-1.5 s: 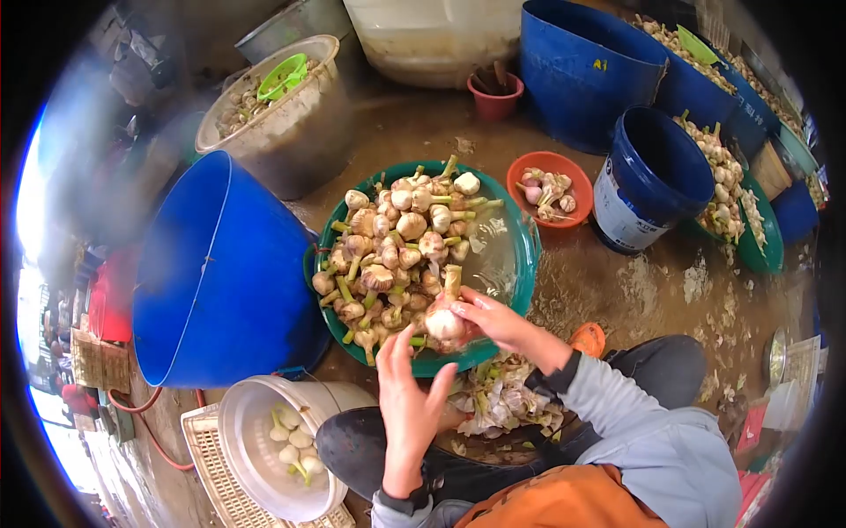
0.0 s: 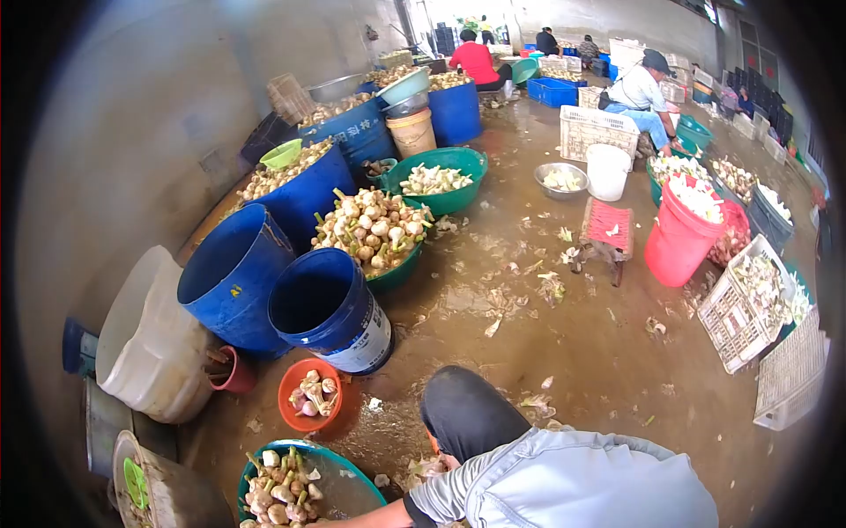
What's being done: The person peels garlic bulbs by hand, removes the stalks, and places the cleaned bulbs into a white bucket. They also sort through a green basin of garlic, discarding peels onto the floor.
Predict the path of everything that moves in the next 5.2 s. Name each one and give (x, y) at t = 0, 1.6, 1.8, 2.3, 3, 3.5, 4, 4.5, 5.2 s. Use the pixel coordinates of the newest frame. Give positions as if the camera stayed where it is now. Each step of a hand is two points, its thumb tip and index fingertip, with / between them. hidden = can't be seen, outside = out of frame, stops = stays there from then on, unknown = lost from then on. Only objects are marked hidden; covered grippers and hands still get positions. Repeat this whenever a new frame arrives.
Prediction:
left hand: (335, 503)/(312, 488) outside outside outside outside outside outside outside outside
right hand: outside outside outside outside outside outside outside (292, 516)/(293, 525) outside

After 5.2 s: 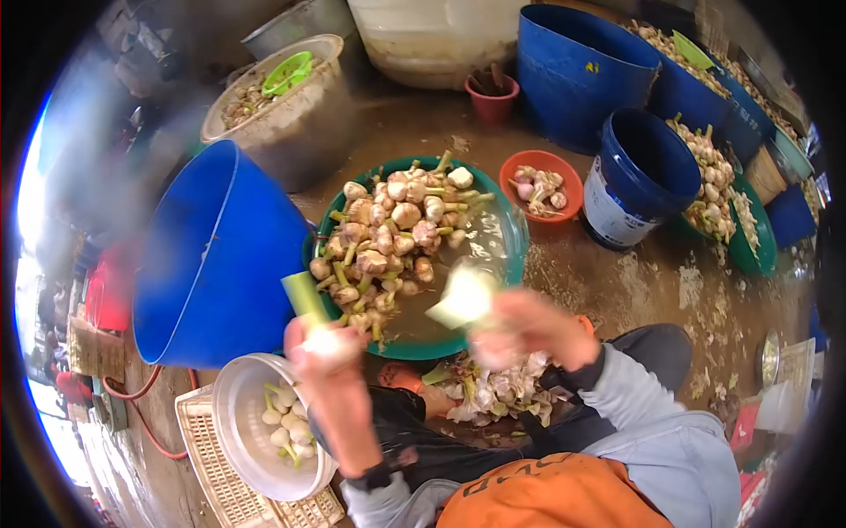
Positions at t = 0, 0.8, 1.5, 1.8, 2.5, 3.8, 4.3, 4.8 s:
garlic bulb with stalk: hidden (417, 305) (436, 335) (438, 331) (452, 334) hidden hidden hidden
garlic bulb with stalk: hidden hidden hidden hidden hidden hidden (439, 293) (445, 314)
left hand: (302, 350)/(306, 321) (435, 319)/(405, 273) (441, 328)/(404, 295) (441, 324)/(416, 296) (429, 329)/(428, 304) (361, 281)/(368, 268) (454, 311)/(434, 269) (460, 327)/(435, 291)
right hand: (476, 327)/(463, 340) (424, 287)/(406, 276) (462, 326)/(444, 315) (463, 329)/(454, 328) (503, 289)/(487, 298) (430, 288)/(427, 274) (446, 272)/(433, 261) (460, 292)/(445, 290)

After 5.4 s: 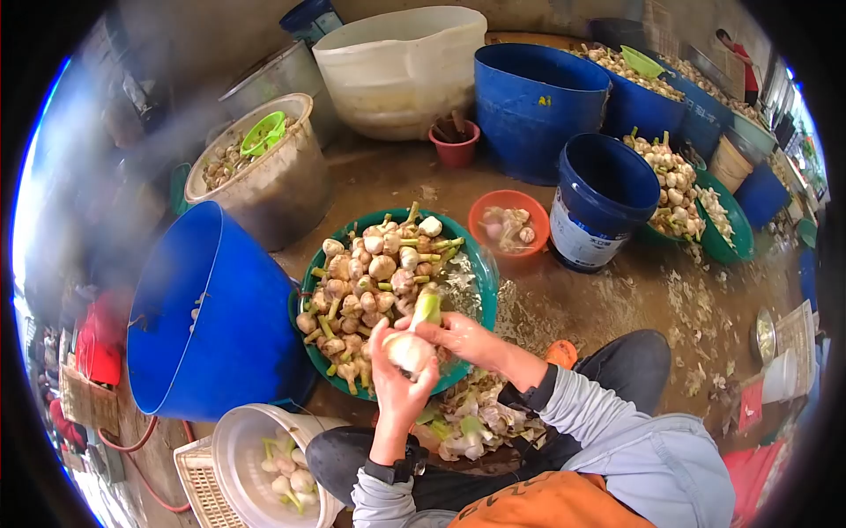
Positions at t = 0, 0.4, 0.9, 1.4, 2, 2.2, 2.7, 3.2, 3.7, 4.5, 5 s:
garlic bulb with stalk: (410, 348) (385, 351) (412, 361) (376, 361) (350, 365) (284, 384) hidden hidden hidden hidden hidden
garlic bulb with stalk: hidden hidden hidden hidden (415, 337) (415, 337) (397, 332) (416, 365) (402, 369) (415, 372) (374, 383)
left hand: (428, 357)/(375, 321) (401, 354)/(363, 324) (392, 361)/(392, 330) (351, 351)/(363, 339) (321, 357)/(330, 346) (252, 385)/(256, 367) (381, 364)/(351, 335) (435, 374)/(401, 339) (407, 367)/(382, 344) (399, 376)/(392, 351) (351, 366)/(363, 354)
right hand: (423, 324)/(409, 333) (419, 340)/(410, 343) (444, 309)/(426, 316) (442, 320)/(433, 331) (391, 384)/(386, 377) (440, 357)/(432, 351) (401, 320)/(392, 322) (432, 336)/(417, 326) (417, 342)/(407, 348) (435, 324)/(417, 334) (467, 294)/(452, 306)

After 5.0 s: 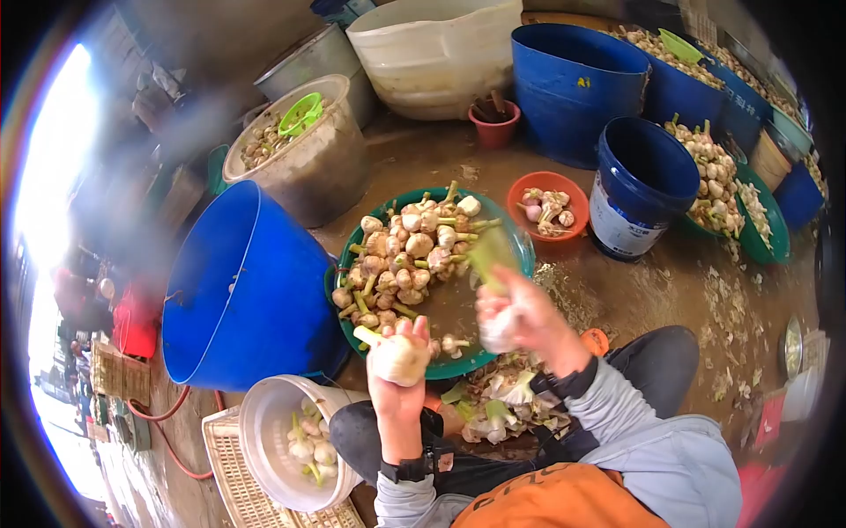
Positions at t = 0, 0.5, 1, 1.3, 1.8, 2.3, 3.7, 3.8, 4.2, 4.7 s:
garlic bulb with stalk: (398, 359) (401, 351) (383, 344) (322, 362) hidden hidden hidden hidden hidden hidden
garlic bulb with stalk: (421, 347) (421, 347) (421, 347) (421, 347) (435, 335) (445, 340) (420, 355) (407, 360) (397, 357) (383, 342)
left hand: (377, 341)/(390, 329) (383, 324)/(389, 319) (354, 323)/(369, 311) (281, 353)/(291, 335) (406, 359)/(389, 320) (467, 355)/(433, 322) (407, 341)/(416, 329) (384, 344)/(400, 332) (366, 347)/(385, 334) (351, 342)/(363, 323)
right hand: (495, 274)/(480, 286) (425, 349)/(417, 338) (464, 376)/(461, 367) (444, 331)/(436, 326) (444, 338)/(444, 332) (459, 318)/(454, 310) (462, 298)/(457, 318) (489, 275)/(486, 297) (430, 354)/(420, 340) (409, 344)/(409, 346)

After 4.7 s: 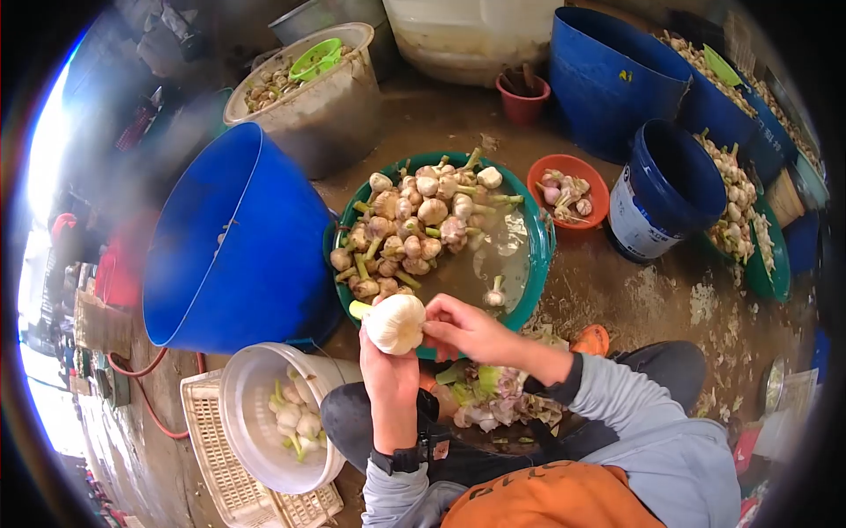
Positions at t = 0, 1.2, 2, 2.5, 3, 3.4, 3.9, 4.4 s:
small garlic bulb with stalk: (494, 298) (485, 311) (455, 313) (451, 331) (382, 290) (197, 214) hidden hidden
garlic bulb with stalk: hidden hidden hidden hidden hidden (450, 229) (463, 272) (472, 291)
left hand: (358, 321)/(373, 299) (492, 327)/(483, 286) (464, 319)/(441, 276) (451, 323)/(450, 304) (339, 275)/(359, 265) (385, 270)/(393, 261) (421, 277)/(424, 273) (481, 307)/(467, 275)
right hand: (428, 332)/(427, 333) (488, 302)/(488, 300) (475, 303)/(469, 301) (497, 270)/(478, 285) (505, 370)/(503, 361) (463, 235)/(451, 220) (470, 293)/(460, 255) (494, 280)/(513, 236)

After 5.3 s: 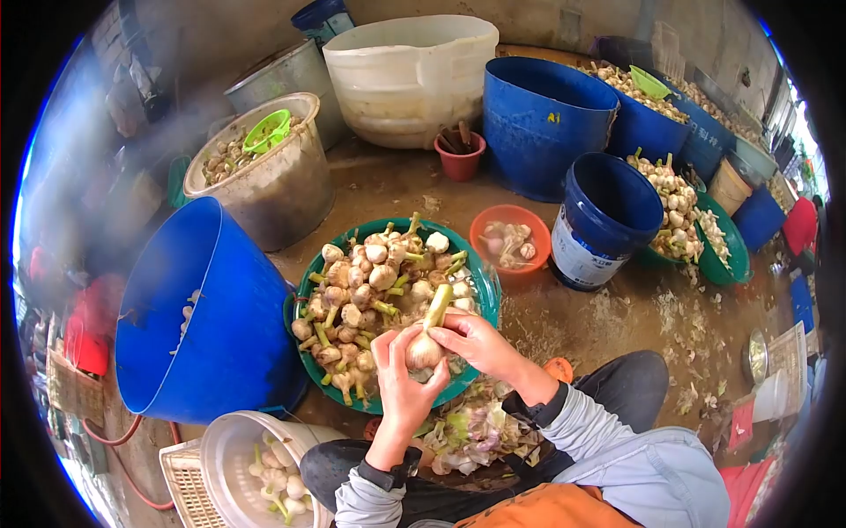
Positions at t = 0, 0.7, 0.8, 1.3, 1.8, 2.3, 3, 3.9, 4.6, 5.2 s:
garlic bulb with stalk: (423, 347) (410, 357) (412, 342) (422, 371) (419, 378) (394, 361) (390, 377) hidden hidden hidden
garlic bulb with stalk: hidden hidden hidden hidden hidden hidden hidden (463, 342) (444, 383) (428, 391)
left hand: (438, 362)/(416, 328) (385, 341)/(412, 330) (414, 350)/(407, 326) (433, 362)/(412, 341) (428, 390)/(408, 351) (415, 368)/(375, 340) (360, 360)/(363, 342) (434, 445)/(387, 378) (457, 394)/(434, 360) (437, 408)/(399, 374)
right hand: (434, 329)/(424, 332) (427, 348)/(419, 336) (436, 339)/(429, 331) (442, 327)/(430, 334) (484, 356)/(483, 361) (426, 364)/(425, 352) (442, 368)/(444, 365) (446, 369)/(448, 369) (458, 362)/(451, 362) (454, 372)/(443, 364)

